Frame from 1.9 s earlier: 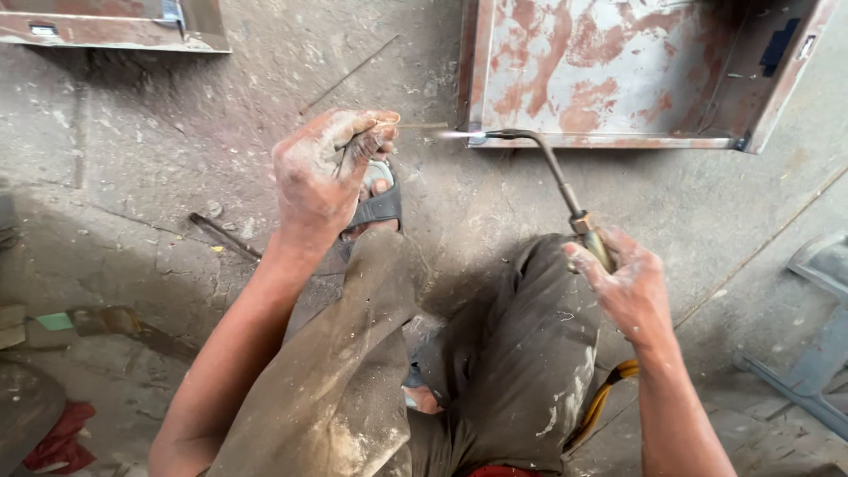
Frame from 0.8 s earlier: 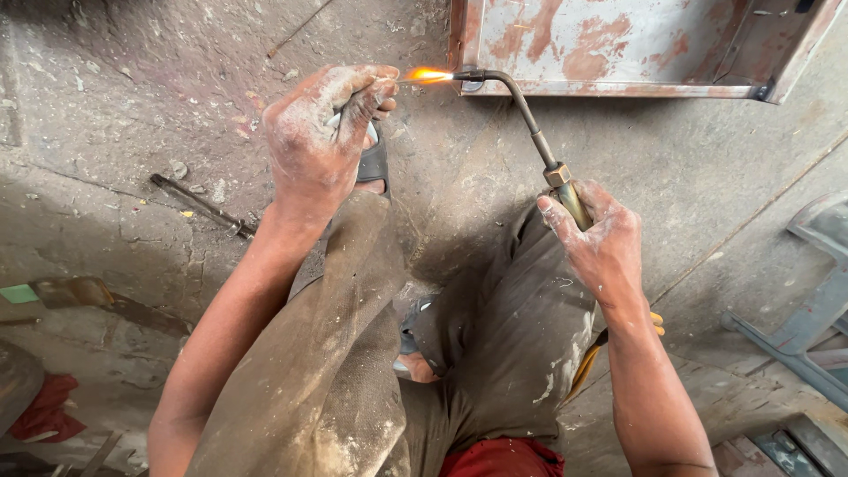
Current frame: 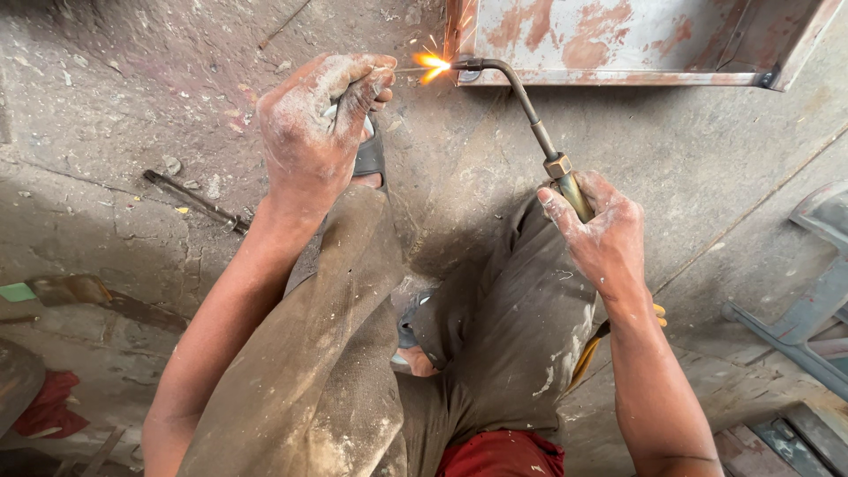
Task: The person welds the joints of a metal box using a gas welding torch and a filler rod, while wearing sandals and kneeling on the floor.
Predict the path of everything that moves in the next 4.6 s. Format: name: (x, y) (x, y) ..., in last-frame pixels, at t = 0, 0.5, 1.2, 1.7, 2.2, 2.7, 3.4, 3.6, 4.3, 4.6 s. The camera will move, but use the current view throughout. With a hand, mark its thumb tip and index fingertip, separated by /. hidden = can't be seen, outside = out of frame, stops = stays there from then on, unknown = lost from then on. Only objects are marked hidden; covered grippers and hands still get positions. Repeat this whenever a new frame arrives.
gas welding torch: (556, 164) (583, 157) (576, 155) stops
right hand: (543, 196)/(562, 191) (561, 203)/(589, 186) (554, 195)/(578, 184) stops

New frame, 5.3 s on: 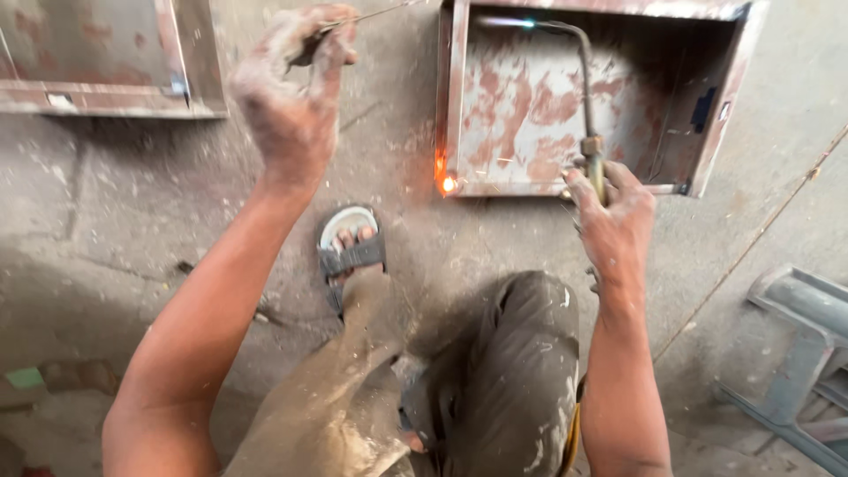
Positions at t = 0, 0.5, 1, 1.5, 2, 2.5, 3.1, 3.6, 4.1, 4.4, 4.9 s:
gas welding torch: (591, 144) (547, 113) (542, 114) (544, 111) (541, 111) stops
thin metal filler rod: (375, 13) outside outside outside outside outside outside stops
left hand: (345, 38)/(342, 26) (414, 2)/outside outside outside outside outside stops
right hand: (569, 178)/(577, 168) (532, 142)/(540, 138) (527, 140)/(538, 139) (528, 137)/(540, 135) (525, 137)/(537, 133) (524, 135)/(537, 132) (524, 136)/(537, 134) (524, 137)/(535, 135) (525, 138)/(538, 135) (522, 139)/(534, 137) (520, 136)/(531, 137)

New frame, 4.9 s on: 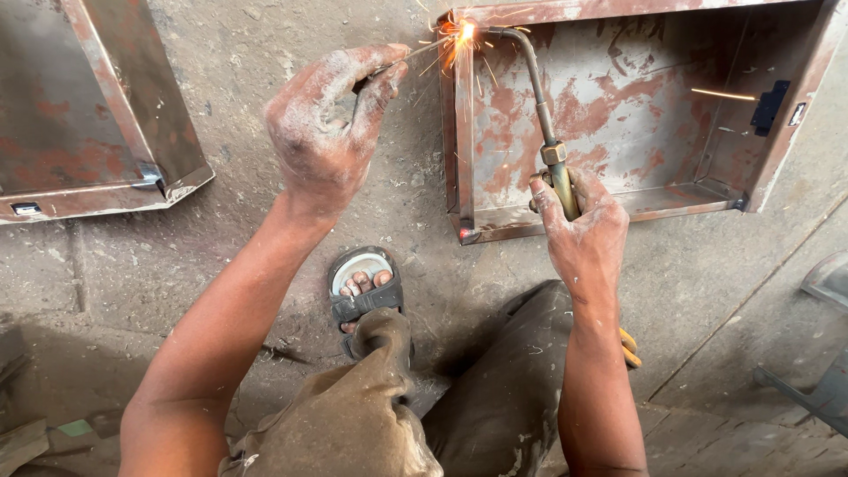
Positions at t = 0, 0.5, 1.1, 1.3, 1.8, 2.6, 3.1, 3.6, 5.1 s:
thin metal filler rod: (420, 50) (421, 49) (420, 49) (418, 49) (415, 51) (409, 51) (407, 51) (407, 52) (385, 51)
left hand: (399, 75)/(393, 54) (399, 73)/(394, 52) (398, 73)/(392, 52) (398, 75)/(392, 54) (394, 73)/(387, 54) (392, 72)/(387, 52) (390, 72)/(384, 51) (391, 75)/(385, 55) (348, 71)/(342, 59)

